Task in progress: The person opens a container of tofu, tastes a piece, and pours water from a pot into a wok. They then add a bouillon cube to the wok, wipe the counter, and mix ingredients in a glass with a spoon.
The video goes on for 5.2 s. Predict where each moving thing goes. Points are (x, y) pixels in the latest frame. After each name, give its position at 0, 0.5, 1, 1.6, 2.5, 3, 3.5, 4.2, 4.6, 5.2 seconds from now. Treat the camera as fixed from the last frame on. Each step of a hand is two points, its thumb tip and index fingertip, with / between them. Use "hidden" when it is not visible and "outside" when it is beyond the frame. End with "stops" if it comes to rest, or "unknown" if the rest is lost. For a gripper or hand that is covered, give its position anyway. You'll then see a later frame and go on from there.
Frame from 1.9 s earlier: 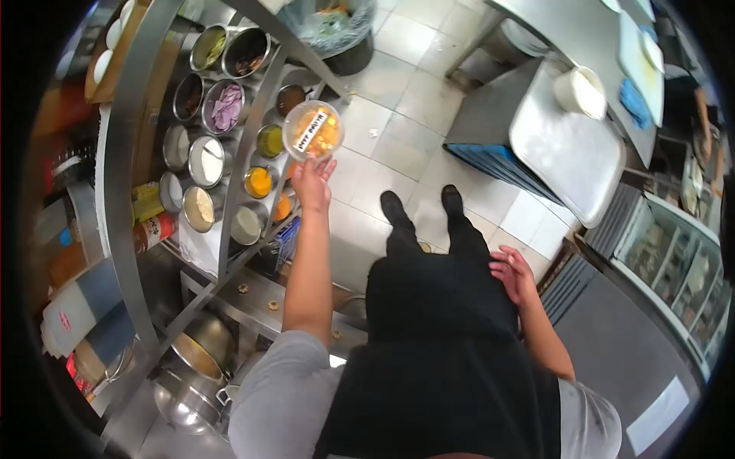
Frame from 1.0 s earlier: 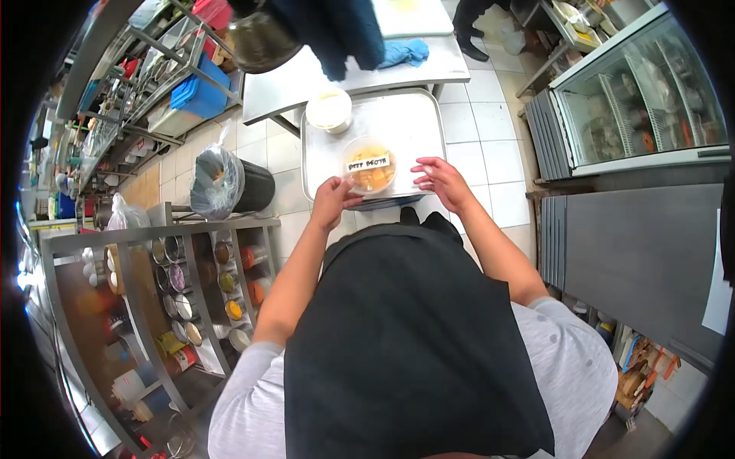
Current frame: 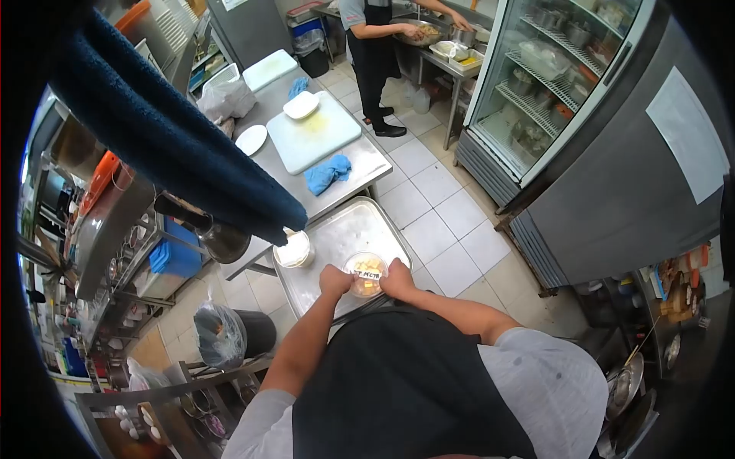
clear plastic tub of bouillon cubes: (366, 278) (366, 276) (372, 272) (382, 274) (380, 275) (381, 272) (376, 276) stops
clear round lid with white label: (366, 274) (366, 274) (372, 271) (380, 271) (378, 273) (381, 269) (375, 275) stops
left hand: (358, 277)/(337, 276) (358, 274)/(341, 275) (364, 264)/(341, 261) (374, 261)/(358, 252) (372, 261)/(359, 250) (373, 258)/(358, 251) (371, 267)/(353, 256) (366, 268)/(353, 263) (366, 266)/(352, 260) (363, 268)/(347, 261)
right hand: (383, 276)/(393, 266) (377, 258)/(381, 253) (384, 256)/(387, 253) (371, 254)/(372, 247) (370, 260)/(366, 252) (373, 258)/(371, 251) (370, 264)/(363, 254) (362, 267)/(359, 251) (364, 262)/(360, 249) (375, 263)/(379, 255)

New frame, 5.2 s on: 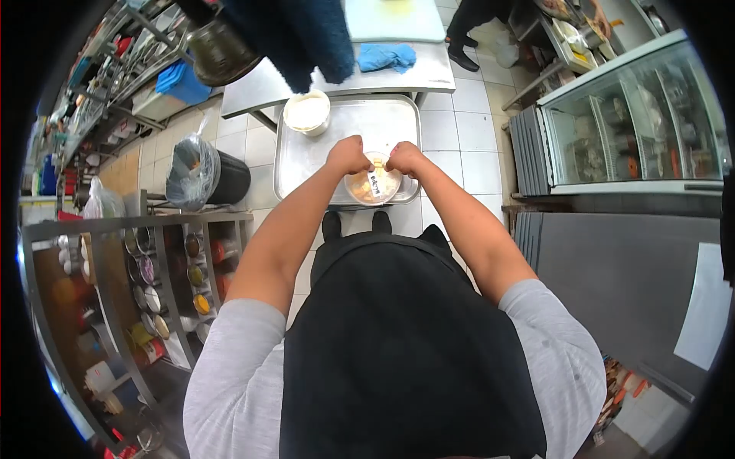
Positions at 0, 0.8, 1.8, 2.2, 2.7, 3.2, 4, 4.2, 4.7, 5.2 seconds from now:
left hand: (370, 169)/(358, 152) (374, 174)/(370, 151) (379, 161)/(374, 141) (370, 171)/(353, 164) (363, 159)/(355, 147) (379, 160)/(376, 145) (359, 164)/(360, 147) (359, 164)/(359, 150) (356, 163)/(358, 147) (365, 148)/(359, 141)
right hand: (384, 170)/(393, 164) (384, 173)/(392, 166) (390, 164)/(395, 151) (398, 161)/(405, 157) (399, 164)/(407, 163) (398, 168)/(406, 166) (384, 167)/(390, 159) (384, 167)/(389, 160) (377, 168)/(385, 163) (380, 157)/(383, 143)

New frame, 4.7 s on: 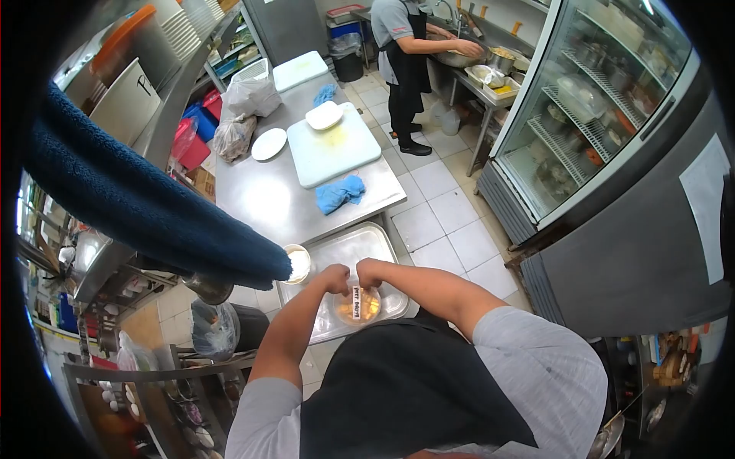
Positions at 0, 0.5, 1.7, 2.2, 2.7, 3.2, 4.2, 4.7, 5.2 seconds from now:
clear plastic tub of bouillon cubes: (358, 305) (361, 299) (366, 298) (366, 298) (366, 298) (366, 298) (366, 298) (366, 298) (371, 297)
clear round lid with white label: (357, 302) (359, 297) (320, 310) (320, 310) (320, 310) (320, 310) (320, 310) (332, 303) (369, 295)
yellow-wrapped bouillon cubes: hidden hidden hidden (363, 278) (367, 318) (332, 333) (420, 296) (421, 294) hidden
left hand: (347, 297)/(344, 283) (348, 283)/(342, 279) (332, 335)/(329, 325) (334, 340)/(329, 334) (360, 317)/(362, 312) (325, 335)/(324, 329) (311, 320)/(305, 325) (331, 303)/(328, 298) (369, 321)/(374, 312)
right hand: (366, 295)/(372, 287) (364, 286)/(362, 273) (380, 286)/(380, 282) (363, 283)/(363, 277) (376, 314)/(368, 314) (369, 303)/(372, 298) (424, 287)/(415, 286) (412, 275)/(410, 284) (388, 277)/(396, 283)

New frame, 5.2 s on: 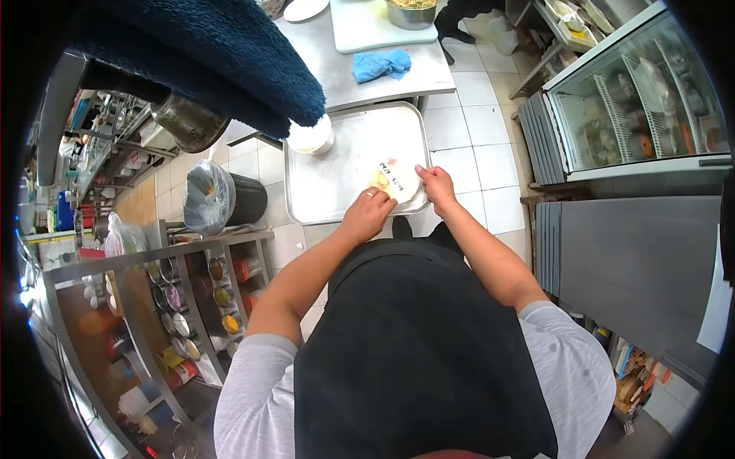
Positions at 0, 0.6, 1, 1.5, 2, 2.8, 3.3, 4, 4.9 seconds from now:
clear plastic tub of bouillon cubes: (395, 184) (369, 202) (285, 242) (214, 298) hidden hidden hidden hidden hidden
clear round lid with white label: (394, 180) (365, 201) (277, 246) (209, 298) hidden hidden hidden hidden hidden
yellow-wrapped bouillon cubes: hidden hidden hidden hidden hidden (176, 129) (127, 91) (89, 134) (86, 208)
left hand: (385, 211)/(394, 202) (364, 206)/(358, 213) (289, 255)/(288, 250) (217, 302)/(219, 301) (222, 290)/(221, 286) (181, 142)/(187, 139) (157, 129)/(163, 129) (100, 135)/(103, 133) (93, 208)/(95, 207)
right hand: (416, 167)/(423, 175) (401, 187)/(404, 187) (320, 222)/(320, 217) (264, 275)/(265, 269) (257, 269)/(260, 266) (191, 132)/(195, 125) (145, 93)/(145, 87) (102, 133)/(101, 134) (83, 195)/(81, 202)

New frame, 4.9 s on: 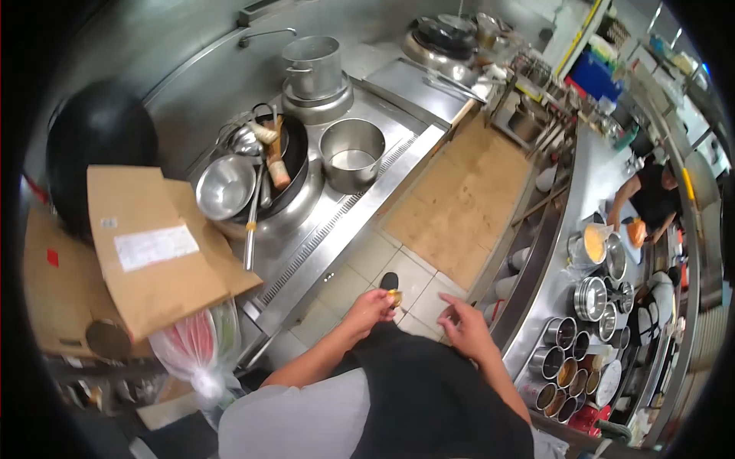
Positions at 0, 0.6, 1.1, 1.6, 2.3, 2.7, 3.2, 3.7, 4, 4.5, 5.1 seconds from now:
yellow-wrapped bouillon cubes: (394, 298) (499, 193) (474, 128) (456, 112) (456, 88) (455, 78) stops
left hand: (393, 298)/(395, 298) (507, 170)/(503, 172) (466, 121)/(461, 124) (423, 132)/(423, 136) (423, 90)/(423, 96) (389, 72)/(387, 74) (353, 83)/(355, 81) (320, 63)/(320, 64) (324, 69)/(326, 70) (312, 75)/(307, 79) (286, 66)/(291, 65)
right hand: (441, 321)/(440, 294) (512, 195)/(515, 190) (487, 109)/(485, 110) (463, 93)/(461, 93) (455, 71)/(456, 65) (433, 82)/(428, 78) (335, 41)/(328, 43) (309, 50)/(307, 54) (313, 41)/(309, 44) (292, 26)/(292, 24) (338, 33)/(336, 33)

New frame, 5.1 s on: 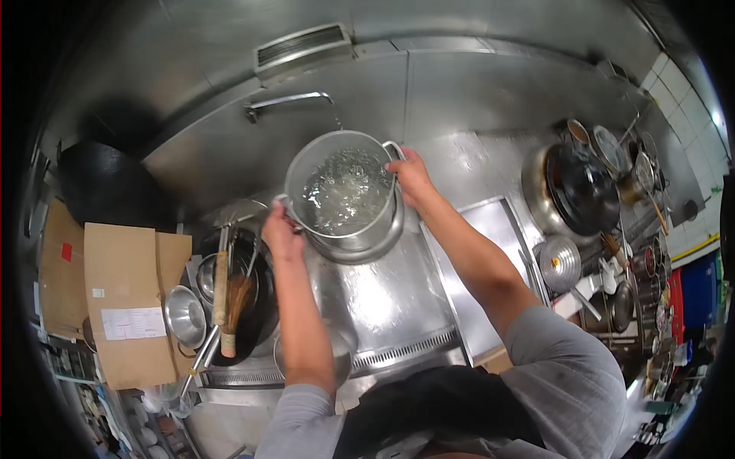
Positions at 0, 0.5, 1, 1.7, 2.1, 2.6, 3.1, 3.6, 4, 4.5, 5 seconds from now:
two-handled aluminium stockpot: (342, 190) (451, 289) (590, 324) (614, 241) (612, 240) (610, 240) (609, 240) (619, 238) (621, 238) (623, 237) (626, 234)
left hand: (275, 202)/(286, 200) (348, 290)/(371, 290) (586, 326)/(585, 325) (629, 228)/(626, 228) (631, 228)/(632, 228) (631, 227)/(632, 227) (630, 222)/(630, 224) (633, 219)/(633, 219) (634, 217)/(637, 220) (636, 214)/(636, 216) (641, 208)/(643, 212)
right hand: (385, 163)/(394, 148) (530, 320)/(539, 265) (625, 335)/(632, 308) (636, 249)/(633, 232) (626, 231)/(620, 220) (621, 230)/(615, 222) (621, 232)/(615, 225) (637, 250)/(633, 239) (639, 243)/(636, 243) (640, 238)/(636, 240) (641, 234)/(637, 237)

